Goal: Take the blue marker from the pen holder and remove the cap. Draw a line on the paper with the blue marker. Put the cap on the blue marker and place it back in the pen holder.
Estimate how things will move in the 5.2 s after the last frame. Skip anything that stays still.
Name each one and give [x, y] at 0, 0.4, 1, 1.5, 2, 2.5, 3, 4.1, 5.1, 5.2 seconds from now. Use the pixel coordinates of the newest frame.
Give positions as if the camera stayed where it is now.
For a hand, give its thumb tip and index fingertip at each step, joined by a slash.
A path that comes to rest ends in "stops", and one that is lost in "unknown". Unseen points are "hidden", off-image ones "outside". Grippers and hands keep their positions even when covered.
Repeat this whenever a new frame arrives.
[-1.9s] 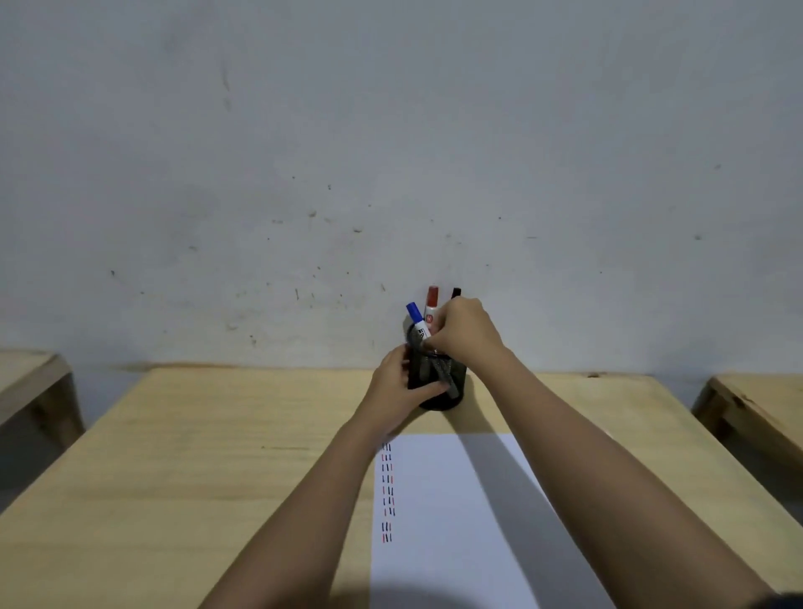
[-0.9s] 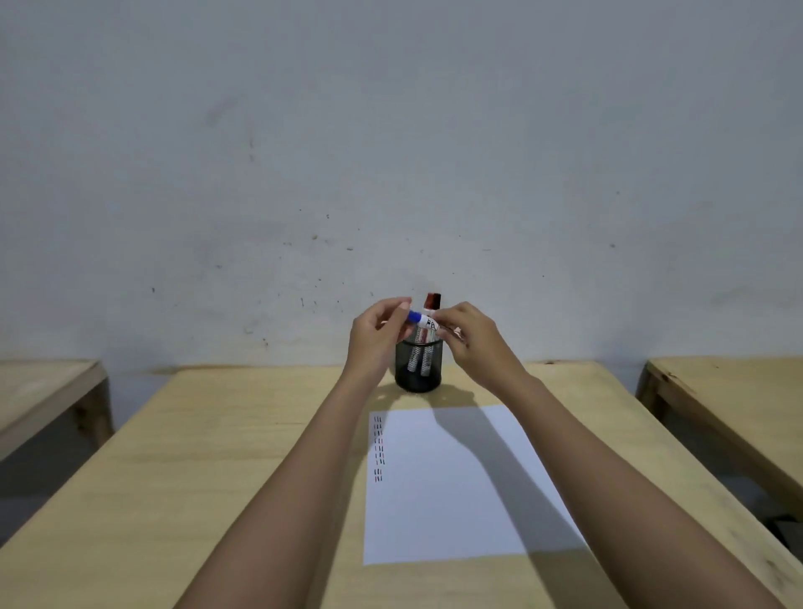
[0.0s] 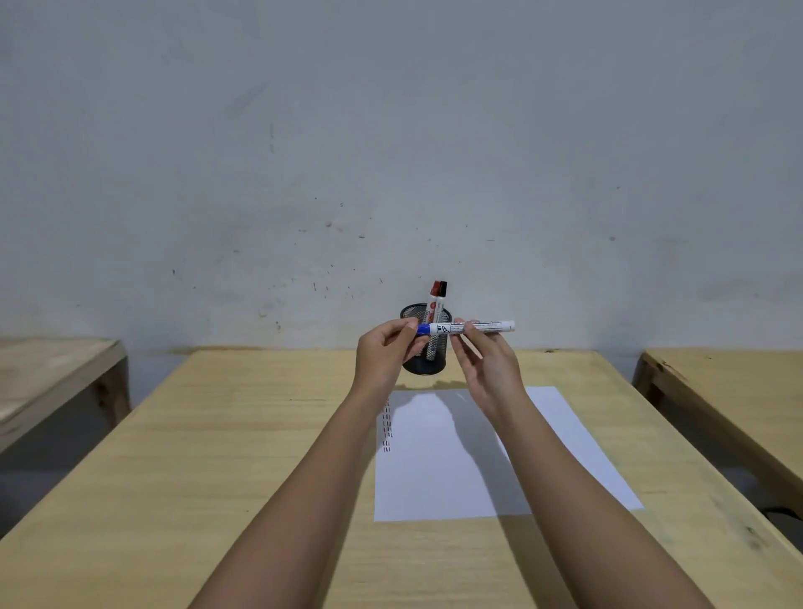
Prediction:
blue marker: [462, 328] [453, 329] [458, 360] [440, 386] [427, 406] [419, 413] [420, 413] [472, 371] [445, 372] [436, 369]
blue marker cap: [420, 329] [408, 337] [345, 395] [360, 414] [360, 414] [360, 414] [360, 414] [380, 378] [396, 370] [387, 366]
left hand: [417, 325]/[422, 322] [407, 341]/[414, 335] [348, 398]/[354, 389] [362, 418]/[355, 389] [381, 463]/[377, 464] [382, 464]/[381, 440] [383, 464]/[380, 442] [385, 384]/[380, 376] [398, 372]/[398, 359] [391, 368]/[391, 356]
right hand: [465, 324]/[466, 323] [457, 325]/[454, 323] [459, 350]/[464, 354] [418, 389]/[428, 390] [400, 418]/[411, 410] [391, 429]/[403, 418] [395, 427]/[406, 417] [463, 366]/[469, 368] [456, 366]/[456, 362] [463, 366]/[462, 362]

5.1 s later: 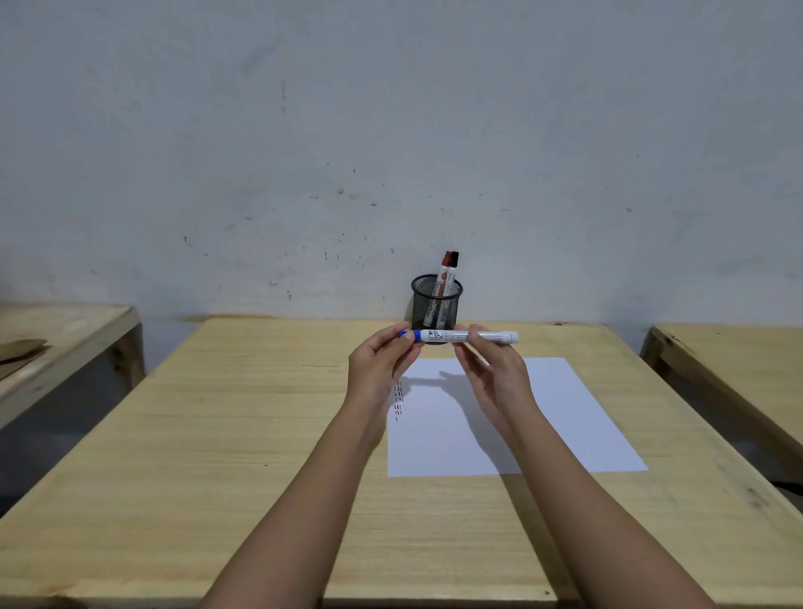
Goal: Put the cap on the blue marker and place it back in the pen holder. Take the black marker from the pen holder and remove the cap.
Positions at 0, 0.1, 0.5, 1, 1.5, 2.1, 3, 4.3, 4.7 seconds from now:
blue marker: [458, 337] [449, 333] [439, 317] [483, 238] [450, 281] [451, 285] [430, 302] stops
blue marker cap: [409, 335] [400, 331] [418, 273] [502, 202] [456, 255] [458, 262] [416, 277] stops
black marker: [447, 291] [447, 291] [447, 291] [447, 291] [447, 291] [447, 291] [459, 213] [486, 292] [490, 293]
black marker cap: [454, 259] [454, 259] [454, 259] [454, 259] [454, 259] [454, 259] [462, 186] [437, 288] [446, 295]
left hand: [411, 337]/[410, 325] [404, 333]/[403, 321] [425, 277]/[421, 262] [432, 303]/[405, 278] [450, 313]/[426, 293] [450, 312]/[424, 294] [434, 299]/[406, 279] [430, 279]/[439, 282] [446, 295]/[452, 289]
right hand: [469, 332]/[468, 328] [475, 331]/[475, 328] [444, 346]/[439, 326] [471, 253]/[481, 236] [448, 280]/[451, 279] [449, 274]/[455, 274] [459, 209]/[457, 202] [514, 292]/[513, 289] [490, 287]/[489, 286]

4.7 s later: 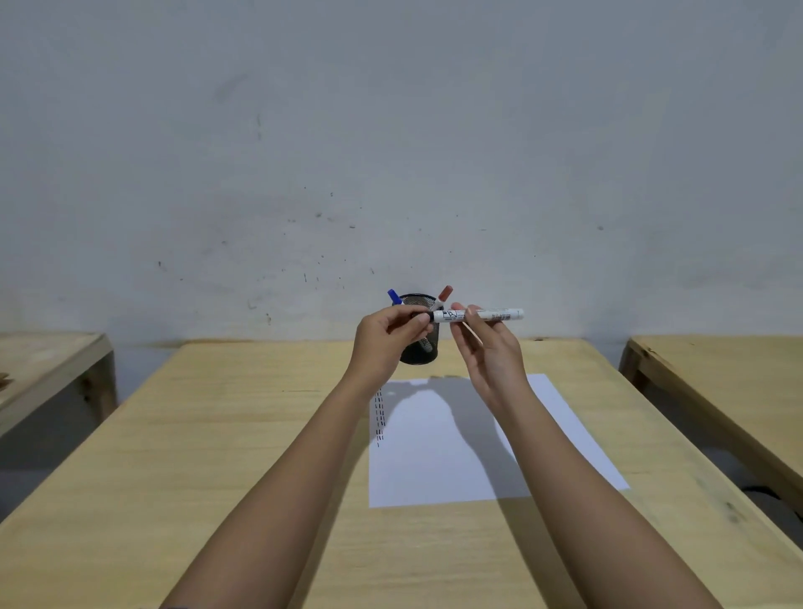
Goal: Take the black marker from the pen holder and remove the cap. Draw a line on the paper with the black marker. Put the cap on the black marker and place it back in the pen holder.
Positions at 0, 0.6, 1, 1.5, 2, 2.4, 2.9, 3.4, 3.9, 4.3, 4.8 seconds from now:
black marker: [468, 315] [465, 321] [476, 325] [435, 376] [426, 390] [422, 402] [418, 403] [423, 403] [451, 384] [476, 377] [479, 352]
black marker cap: [424, 318] [413, 329] [368, 341] [346, 415] [349, 420] [349, 420] [349, 420] [349, 420] [349, 420] [351, 414] [407, 354]
left hand: [424, 318]/[431, 312] [408, 329]/[417, 331] [366, 340]/[370, 342] [348, 424]/[348, 423] [360, 426]/[340, 408] [380, 466]/[376, 439] [378, 468]/[375, 436] [379, 467]/[376, 437] [371, 450]/[370, 437] [350, 414]/[358, 410] [402, 360]/[400, 349]
right hand: [467, 309]/[467, 308] [456, 317]/[457, 312] [462, 321]/[466, 318] [418, 376]/[429, 375] [402, 399]/[413, 392] [398, 413]/[412, 402] [394, 416]/[406, 406] [398, 414]/[411, 406] [437, 379]/[439, 384] [463, 368]/[462, 372] [464, 343]/[460, 341]

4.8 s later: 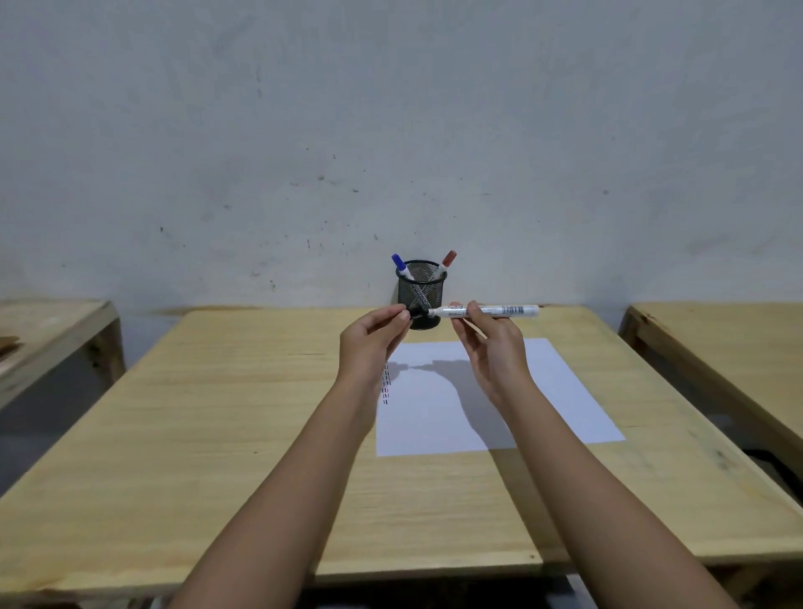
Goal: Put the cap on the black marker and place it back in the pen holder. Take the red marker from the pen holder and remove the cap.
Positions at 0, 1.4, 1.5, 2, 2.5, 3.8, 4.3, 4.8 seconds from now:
black marker: [483, 311] [431, 315] [431, 307] [461, 240] [434, 275] [429, 283] stops
black marker cap: [413, 313] [422, 275] [433, 265] [485, 214] [441, 250] stops
red marker: [433, 280] [433, 280] [433, 280] hidden hidden [442, 229] [443, 249] [452, 259]
red marker cap: [449, 259] [449, 259] [449, 259] hidden hidden [453, 199] [425, 237] [414, 253]
left hand: [408, 319]/[406, 308] [425, 266]/[422, 256] [440, 253]/[436, 243] [421, 306]/[390, 284] [433, 291]/[412, 280] [431, 291]/[414, 277] [418, 221]/[422, 235] [410, 251]/[415, 247]
right hand: [468, 303]/[465, 301] [435, 327]/[429, 310] [427, 308]/[431, 296] [459, 239]/[466, 233] [435, 262]/[441, 265] [446, 212]/[453, 203] [440, 249]/[428, 234] [457, 263]/[460, 252]

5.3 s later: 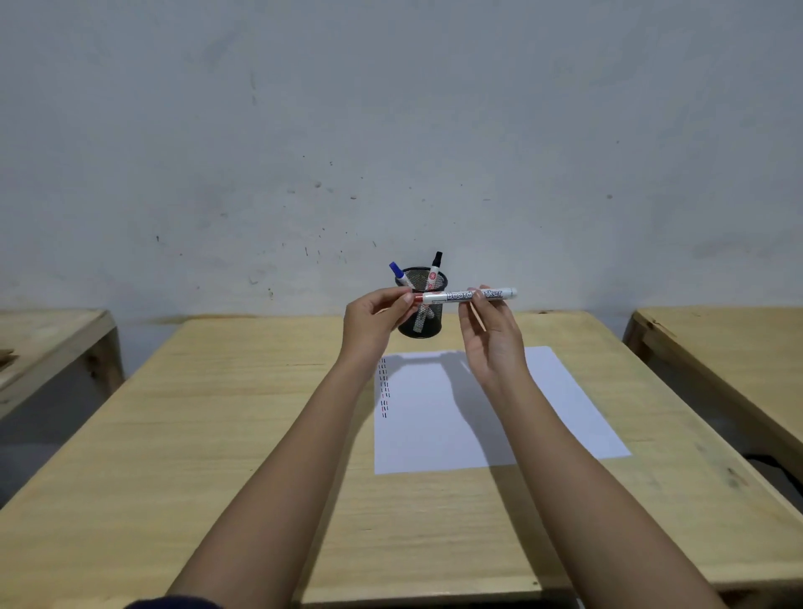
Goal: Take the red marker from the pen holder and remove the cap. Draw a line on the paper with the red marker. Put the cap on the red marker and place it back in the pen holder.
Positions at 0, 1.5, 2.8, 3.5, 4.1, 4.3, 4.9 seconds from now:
red marker: [460, 296] [448, 357] [421, 379] [445, 371] [490, 332] [486, 326] [477, 327]
red marker cap: [414, 299] [356, 378] [355, 388] [355, 388] [383, 351] [393, 339] [423, 336]
left hand: [409, 301]/[413, 294] [355, 387]/[361, 380] [385, 427]/[379, 423] [383, 424]/[378, 427] [357, 375]/[363, 376] [387, 338]/[389, 334] [422, 337]/[421, 328]
right hand: [473, 295]/[480, 291] [426, 362]/[435, 355] [397, 386]/[406, 383] [418, 367]/[424, 371] [481, 320]/[482, 326] [482, 312]/[476, 323] [467, 315]/[467, 319]

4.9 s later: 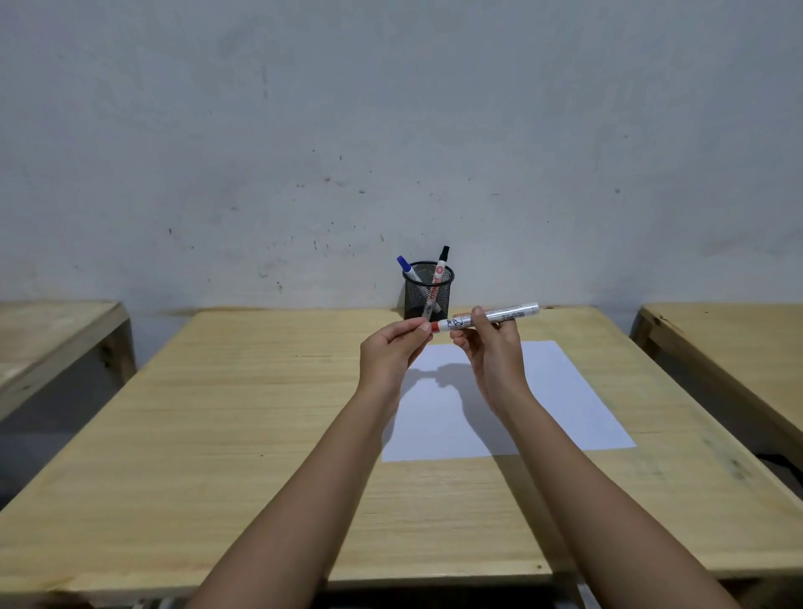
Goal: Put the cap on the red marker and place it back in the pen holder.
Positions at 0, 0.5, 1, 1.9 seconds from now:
red marker: [483, 318] [462, 323] [452, 310] [450, 264]
red marker cap: [430, 326] [412, 316] [438, 272] [458, 239]
left hand: [429, 327]/[428, 319] [411, 317]/[408, 307] [442, 261]/[439, 251] [439, 299]/[421, 278]
right hand: [474, 307]/[473, 311] [465, 323]/[465, 317] [445, 319]/[442, 307] [449, 258]/[452, 251]

